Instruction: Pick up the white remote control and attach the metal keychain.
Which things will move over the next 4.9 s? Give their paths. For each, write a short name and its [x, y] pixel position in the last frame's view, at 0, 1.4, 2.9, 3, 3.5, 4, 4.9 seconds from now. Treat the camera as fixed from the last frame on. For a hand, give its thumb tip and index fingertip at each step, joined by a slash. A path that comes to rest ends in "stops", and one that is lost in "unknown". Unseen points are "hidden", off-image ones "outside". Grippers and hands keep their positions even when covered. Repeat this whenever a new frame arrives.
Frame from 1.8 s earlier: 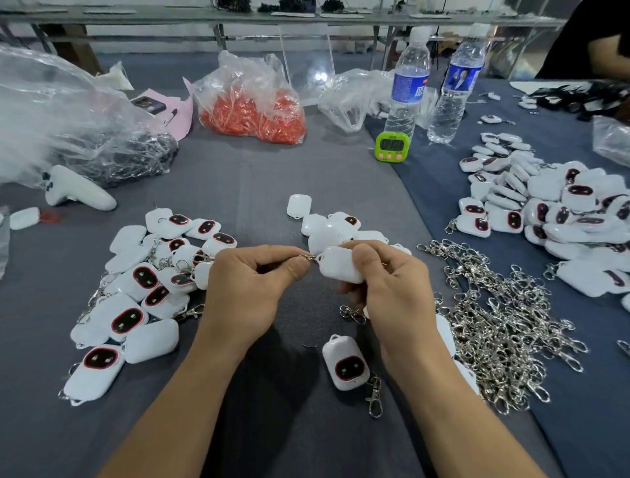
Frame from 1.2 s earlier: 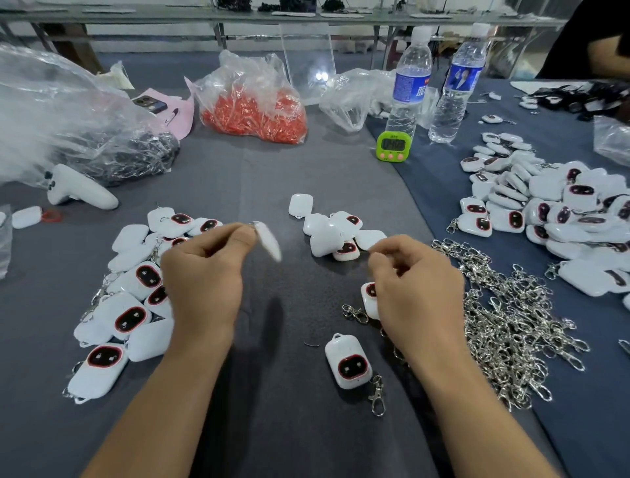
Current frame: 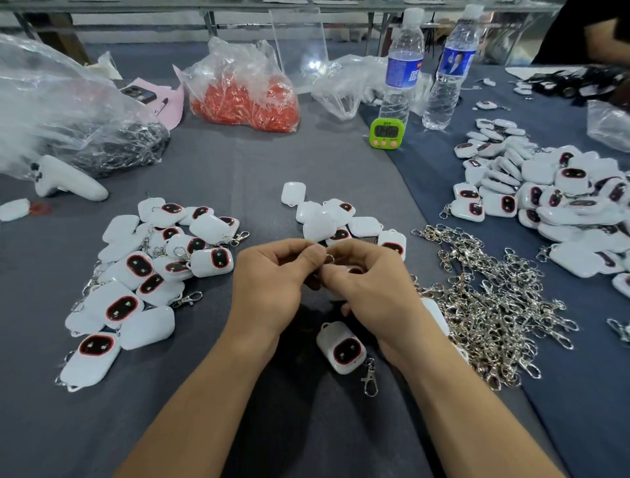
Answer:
white remote control: [355, 270] [360, 268] [367, 269] [369, 269] [363, 298] [360, 261] [349, 277]
metal keychain clasp: [328, 259] [323, 260] [333, 275] [333, 274] [335, 269] [328, 282] [330, 286]
left hand: [320, 249]/[328, 246] [317, 263]/[326, 239] [329, 280]/[338, 275] [331, 279]/[337, 274] [330, 274]/[336, 266] [328, 291]/[327, 285] [329, 286]/[334, 277]
right hand: [319, 270]/[314, 263] [327, 264]/[325, 268] [338, 274]/[328, 274] [339, 273]/[330, 274] [335, 276]/[331, 270] [348, 267]/[359, 243] [340, 275]/[333, 261]

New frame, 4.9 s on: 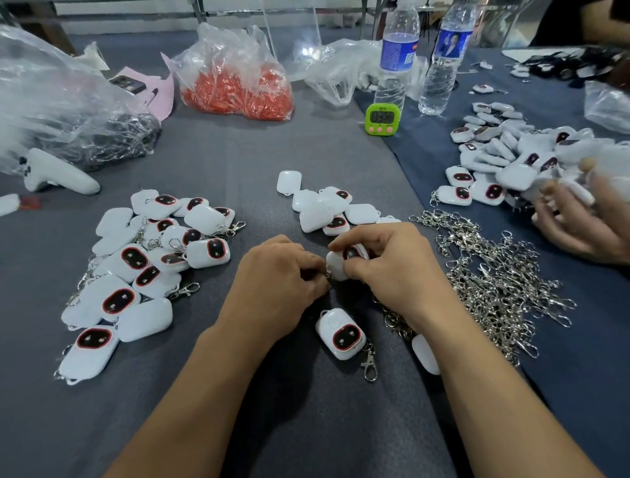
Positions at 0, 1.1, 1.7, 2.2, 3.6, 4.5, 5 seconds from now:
white remote control: [346, 262] [342, 267] [354, 246] [351, 251] [344, 244] [360, 235] [291, 235]
metal keychain clasp: [328, 273] [320, 276] [323, 265] [326, 254] hidden [333, 242] [270, 220]
left hand: [327, 273]/[331, 264] [333, 270]/[321, 273] [332, 240]/[334, 245] [331, 262]/[331, 254] [317, 262]/[319, 271] [336, 238]/[343, 251] [257, 215]/[269, 216]
right hand: [338, 262]/[330, 248] [336, 265]/[328, 257] [354, 249]/[340, 233] [351, 250]/[340, 235] [343, 240]/[330, 228] [360, 233]/[351, 215] [325, 257]/[319, 259]

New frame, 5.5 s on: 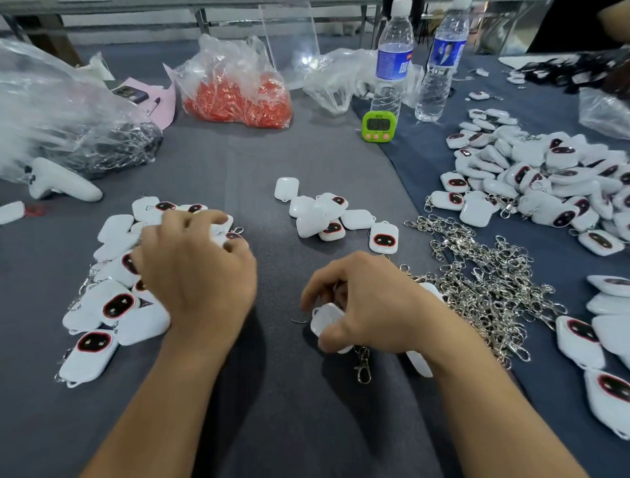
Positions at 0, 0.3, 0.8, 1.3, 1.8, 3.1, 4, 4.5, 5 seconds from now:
white remote control: [332, 326] [357, 245] [373, 237] [348, 252] [377, 239] [359, 250] [360, 247] [350, 254] [346, 267]
metal keychain clasp: [235, 257] [217, 274] stops
metal keychain clasp: [362, 367] [362, 367] [349, 313] [328, 257] [335, 256] [330, 260] [302, 278] [326, 280] [326, 284]
left hand: [225, 242]/[222, 219] [334, 278]/[337, 281] [350, 298]/[344, 292] [325, 257]/[325, 239] [323, 257]/[331, 234] [326, 265]/[335, 257] [303, 255]/[307, 256] [332, 283]/[330, 272] [327, 288]/[335, 275]
right hand: [321, 340]/[305, 310] [341, 255]/[338, 235] [359, 236]/[363, 219] [328, 273]/[328, 248] [354, 259]/[355, 239] [338, 256]/[333, 254] [330, 254]/[328, 235] [339, 255]/[330, 237] [337, 259]/[332, 254]

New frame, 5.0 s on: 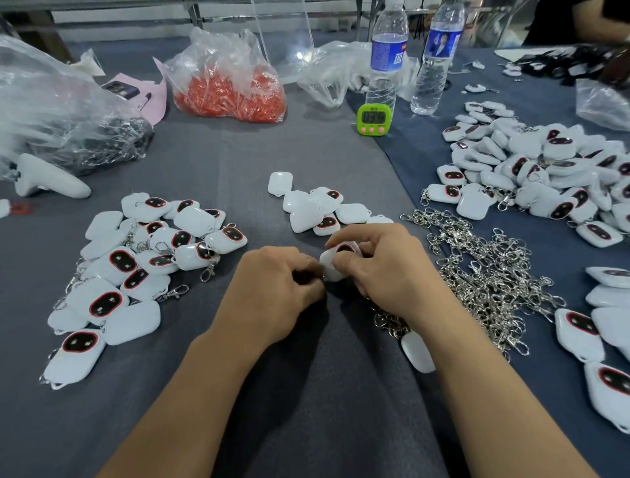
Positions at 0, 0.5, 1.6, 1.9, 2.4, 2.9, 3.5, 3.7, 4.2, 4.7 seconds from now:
white remote control: [341, 261] [343, 265] [355, 252] [347, 247] [348, 254] [353, 241] [355, 239] [346, 249] [277, 248] [256, 233]
white remote control: [379, 221] [379, 221] [379, 221] [379, 221] [379, 221] [379, 221] [379, 221] [379, 221] [379, 221] [368, 240]
metal keychain clasp: [321, 279] [315, 279] [333, 258] [323, 251] [329, 253] [336, 254] [334, 246] [330, 262] [257, 233] hidden
left hand: [321, 283]/[329, 270] [325, 282]/[320, 283] [342, 265]/[340, 257] [332, 258]/[336, 248] [335, 270]/[338, 275] [341, 259]/[340, 271] [346, 253]/[358, 262] [334, 268]/[328, 284] [256, 230]/[255, 234] [253, 251]/[250, 219]
right hand: [332, 253]/[326, 248] [337, 260]/[329, 254] [353, 246]/[339, 243] [345, 241]/[327, 238] [338, 234]/[334, 239] [351, 225]/[339, 223] [352, 232]/[334, 229] [350, 235]/[335, 228] [331, 246]/[319, 241] [359, 245]/[353, 238]

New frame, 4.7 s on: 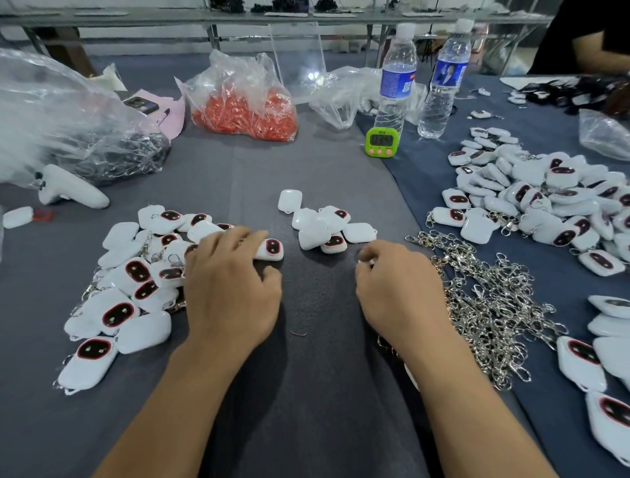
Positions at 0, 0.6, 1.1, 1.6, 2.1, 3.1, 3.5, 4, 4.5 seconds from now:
white remote control: [266, 249] [250, 253] [236, 255] stops
white remote control: [374, 260] hidden hidden hidden hidden hidden [358, 280] [345, 277] [364, 263]
metal keychain clasp: hidden hidden hidden [355, 293] [333, 285] [333, 282] [297, 286] [309, 290] [333, 280]
left hand: [263, 266]/[261, 236] [280, 263]/[281, 261] [336, 292]/[336, 284] [351, 292]/[354, 260] [331, 284]/[336, 280] [328, 285]/[332, 277] [309, 283]/[303, 280] [328, 292]/[328, 280] [323, 285]/[337, 280]
right hand: [365, 265]/[360, 258] [414, 263]/[403, 268] [379, 276]/[394, 273] [357, 277]/[354, 283] [333, 279]/[334, 283] [333, 274]/[334, 270] [356, 295]/[337, 257] [329, 288]/[328, 264] [337, 282]/[346, 260]

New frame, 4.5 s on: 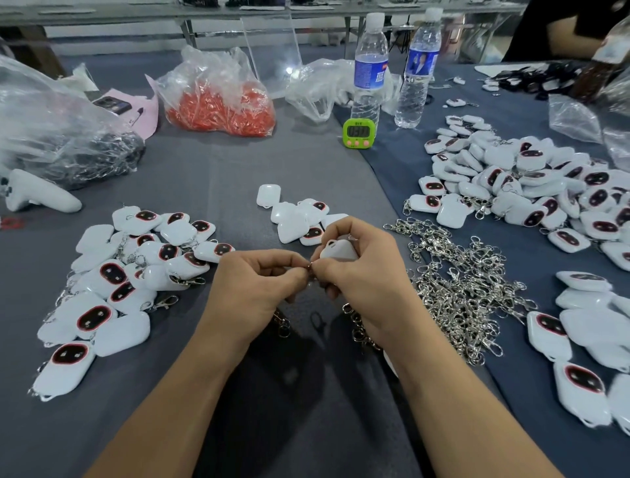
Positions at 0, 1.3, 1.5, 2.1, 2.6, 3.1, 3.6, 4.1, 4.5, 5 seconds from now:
white remote control: [339, 251] [329, 259] [319, 267] [319, 269] [320, 275] [331, 263] [328, 253] [326, 252] [321, 251] [330, 246]
metal keychain clasp: [310, 270] [293, 282] [287, 280] [286, 282] [287, 283] [309, 269] [306, 275] [303, 259] [305, 260] [308, 261]
left hand: [302, 276]/[314, 270] [304, 281]/[303, 278] [303, 286]/[305, 280] [301, 286]/[307, 278] [306, 286]/[303, 283] [310, 273]/[311, 270] [311, 266]/[317, 262] [308, 261]/[316, 264] [299, 270]/[294, 282] [309, 249]/[315, 271]
right hand: [315, 272]/[322, 249] [326, 265]/[321, 243] [314, 262]/[309, 253] [325, 265]/[305, 256] [330, 272]/[306, 264] [337, 265]/[320, 253] [331, 253]/[314, 240] [331, 253]/[315, 237] [327, 248]/[310, 236] [335, 247]/[320, 230]

